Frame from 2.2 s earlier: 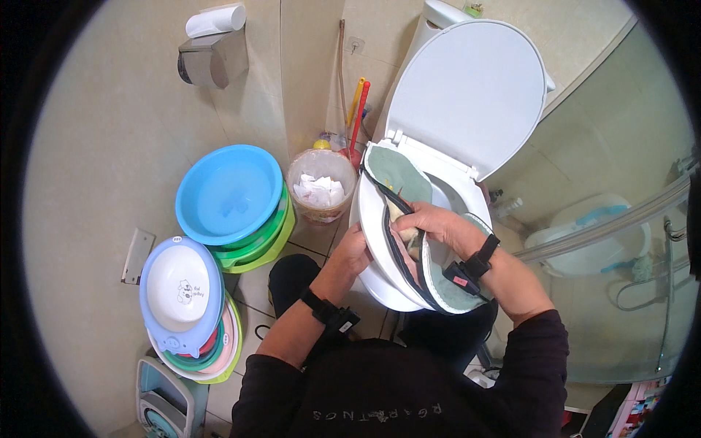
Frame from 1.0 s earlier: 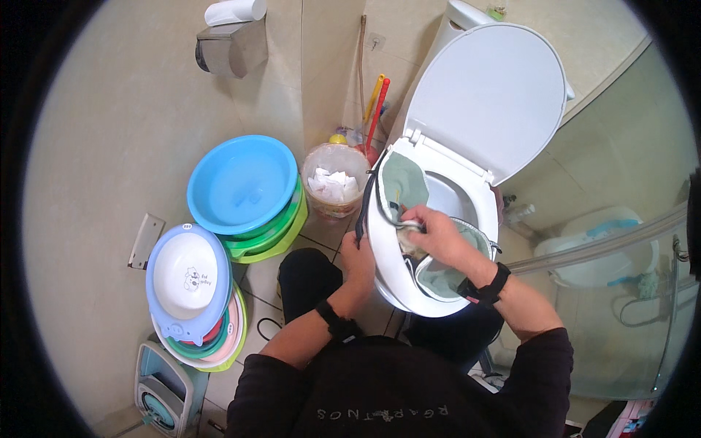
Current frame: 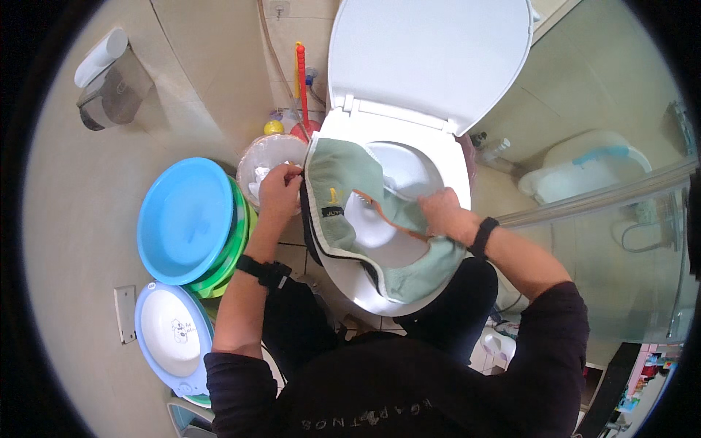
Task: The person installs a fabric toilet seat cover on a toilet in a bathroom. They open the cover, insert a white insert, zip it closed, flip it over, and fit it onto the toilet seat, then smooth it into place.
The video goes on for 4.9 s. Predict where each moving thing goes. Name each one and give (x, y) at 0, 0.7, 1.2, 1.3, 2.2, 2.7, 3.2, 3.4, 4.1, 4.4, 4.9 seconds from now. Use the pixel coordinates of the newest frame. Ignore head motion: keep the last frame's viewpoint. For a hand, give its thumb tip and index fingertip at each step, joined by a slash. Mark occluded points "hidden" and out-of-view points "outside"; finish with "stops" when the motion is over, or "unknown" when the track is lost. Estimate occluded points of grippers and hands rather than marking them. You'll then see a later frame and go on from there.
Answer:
green fabric toilet seat cover: (383, 219) (392, 232) (386, 237) (387, 239) (370, 244) (368, 248) (355, 243) (360, 243) (356, 240) (355, 243) (338, 247)
left hand: (298, 177)/(296, 172) (289, 180)/(285, 179) (277, 192)/(281, 197) (279, 191)/(282, 194) (367, 197)/(361, 187) (354, 177)/(348, 168) (363, 184)/(347, 182) (359, 172)/(348, 140) (389, 183)/(379, 186) (399, 192)/(388, 198) (379, 193)/(360, 200)
right hand: (426, 230)/(423, 205) (466, 274)/(453, 250) (462, 275)/(453, 253) (463, 281)/(452, 258) (401, 293)/(391, 269) (405, 242)/(405, 230) (379, 242)/(360, 223) (372, 242)/(364, 217) (376, 229)/(340, 232) (365, 221)/(335, 229) (367, 220)/(338, 225)

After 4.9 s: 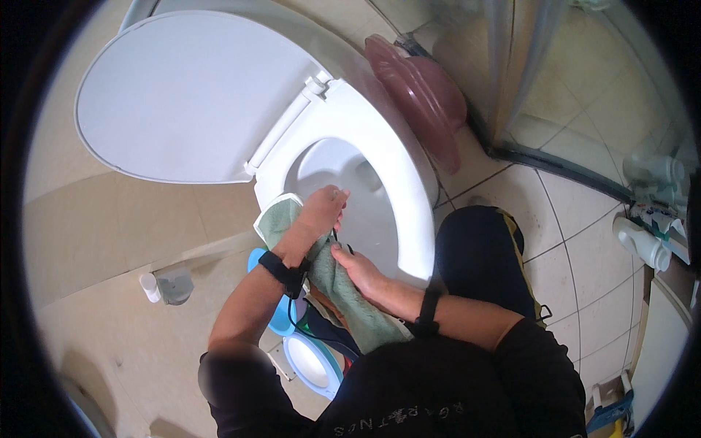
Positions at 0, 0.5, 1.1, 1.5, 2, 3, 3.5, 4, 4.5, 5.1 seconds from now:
green fabric toilet seat cover: (331, 276) (331, 280) (327, 282) (323, 275) (325, 272) (321, 265) (327, 269) (324, 253) (338, 254) (325, 278)
left hand: (348, 191)/(343, 208) (357, 193)/(350, 212) (356, 199)/(350, 215) (353, 189)/(337, 190) (331, 192)/(343, 202) (305, 183)/(296, 210) (318, 187)/(318, 206) (307, 187)/(306, 184) (293, 186)/(284, 172) (316, 220)/(321, 218)
right hand: (332, 242)/(321, 259) (333, 246)/(326, 253) (329, 259)/(322, 261) (326, 263)/(326, 254) (327, 263)/(328, 253) (321, 281)/(330, 251) (337, 264)/(336, 247) (336, 258)/(342, 224) (366, 224)/(357, 201) (331, 275)/(319, 254)

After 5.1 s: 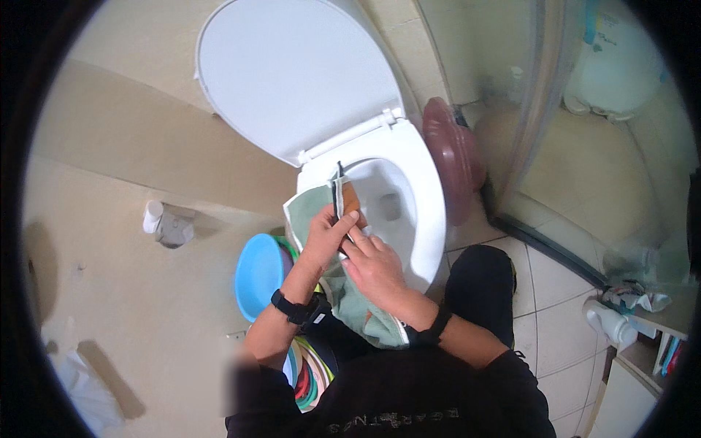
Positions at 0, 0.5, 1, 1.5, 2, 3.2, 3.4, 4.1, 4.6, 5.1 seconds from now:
green fabric toilet seat cover: (342, 263) (345, 264) (352, 262) (355, 262) (346, 266) (392, 228) (374, 236) (380, 212) (381, 221) (391, 204)
left hand: (357, 211)/(357, 214) (344, 208)/(353, 210) (353, 213)/(355, 209) (367, 205)/(362, 205) (382, 204)/(378, 202) (305, 229)/(308, 221) (311, 218)/(316, 211) (318, 183)/(319, 186) (308, 189)/(317, 191) (319, 203)/(325, 201)
right hand: (346, 263)/(345, 241) (364, 245)/(376, 215) (395, 234)/(399, 208) (411, 222)/(422, 199) (440, 205)/(450, 197) (443, 194)/(435, 174) (443, 179)/(435, 157) (460, 161)/(454, 137) (451, 182)/(465, 147) (457, 144)/(456, 122)

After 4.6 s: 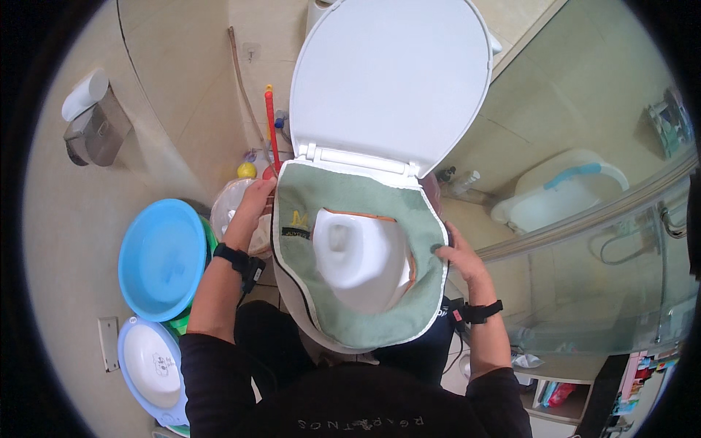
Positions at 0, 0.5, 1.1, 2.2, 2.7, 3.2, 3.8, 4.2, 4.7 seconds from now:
green fabric toilet seat cover: (361, 254) (365, 240) (356, 242) (360, 257) (360, 257) (360, 257) (359, 255) (355, 249) (346, 246)
left hand: (275, 180)/(279, 186) (281, 203)/(287, 203) (285, 202)/(291, 198) (256, 221)/(260, 221) (272, 238)/(276, 236) (274, 224)/(272, 213) (279, 204)/(287, 200) (285, 197)/(288, 186) (285, 197)/(285, 193)
right hand: (436, 246)/(445, 222) (442, 218)/(447, 201) (530, 264)/(529, 252) (389, 436)/(382, 433) outside (449, 402)/(434, 407) (401, 260)/(397, 248) (323, 219)/(319, 207) (292, 183)/(286, 183)

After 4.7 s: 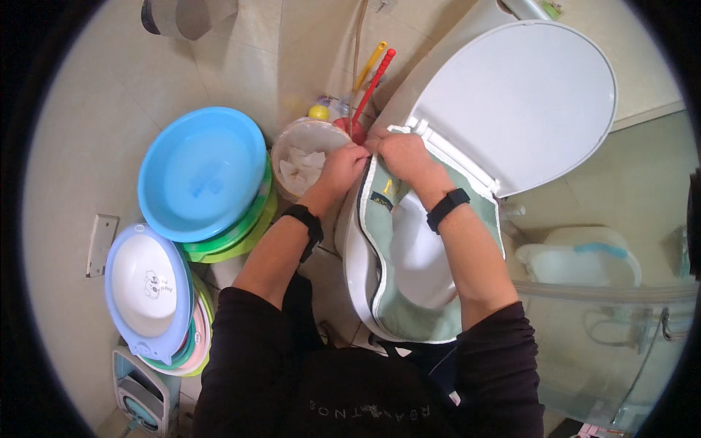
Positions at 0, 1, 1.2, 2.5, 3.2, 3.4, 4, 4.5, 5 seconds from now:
green fabric toilet seat cover: (422, 235) (420, 237) (425, 237) (444, 250) (467, 249) (480, 240) (479, 270) (480, 269) (482, 281)
white toilet seat: (418, 241) (418, 241) (418, 241) (432, 255) (437, 251) (446, 238) (448, 247) (453, 242) (469, 256)
left hand: (365, 159)/(367, 155) (342, 231)/(342, 224) (343, 228)/(346, 217) (394, 270)/(409, 266) (417, 264)/(429, 254) (429, 266)/(435, 258) (448, 276)/(445, 264) (451, 285)/(456, 283) (448, 318)/(456, 311)
right hand: (384, 150)/(375, 146) (388, 165)/(391, 160) (391, 227)/(398, 223) (419, 362)/(428, 300) (461, 296)/(457, 287) (472, 283)/(469, 269) (503, 252)/(492, 247) (479, 309)/(479, 298) (467, 343)/(473, 336)

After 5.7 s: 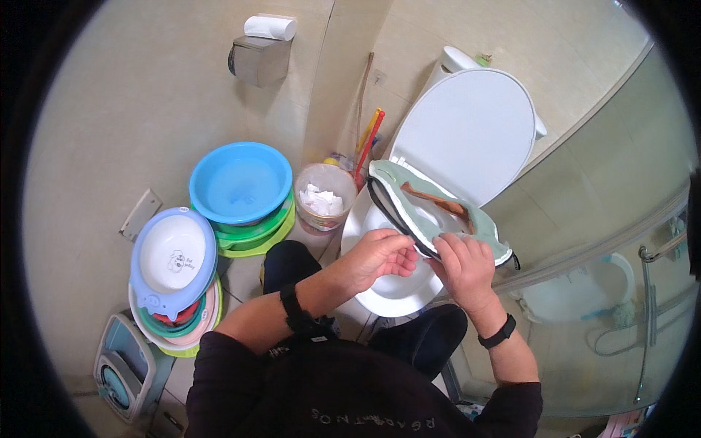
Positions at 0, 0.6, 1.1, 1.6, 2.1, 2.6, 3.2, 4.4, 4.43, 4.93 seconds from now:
green fabric toilet seat cover: (438, 214) (437, 210) (435, 212) (430, 220) (430, 216) (434, 223) (422, 220) (450, 208) (452, 209) (465, 194)
white toilet seat: (436, 217) (435, 214) (436, 216) (433, 221) (428, 218) (440, 232) (436, 234) (448, 220) (449, 219) (461, 202)
left hand: (408, 237)/(414, 247) (365, 177)/(368, 179) (356, 176)/(355, 177) (355, 172)/(360, 175) (367, 170)/(372, 171) (373, 170)/(375, 169) (372, 179)/(370, 176) (402, 211)/(411, 226) (403, 205)/(412, 223) (408, 163)/(417, 181)
right hand: (441, 260)/(437, 240) (442, 256)/(426, 232) (439, 257)/(423, 232) (424, 275)/(408, 248) (453, 247)/(444, 233) (401, 174)/(382, 161) (395, 188)/(380, 169) (501, 259)/(496, 261) (498, 269)/(491, 272) (474, 222)/(477, 214)

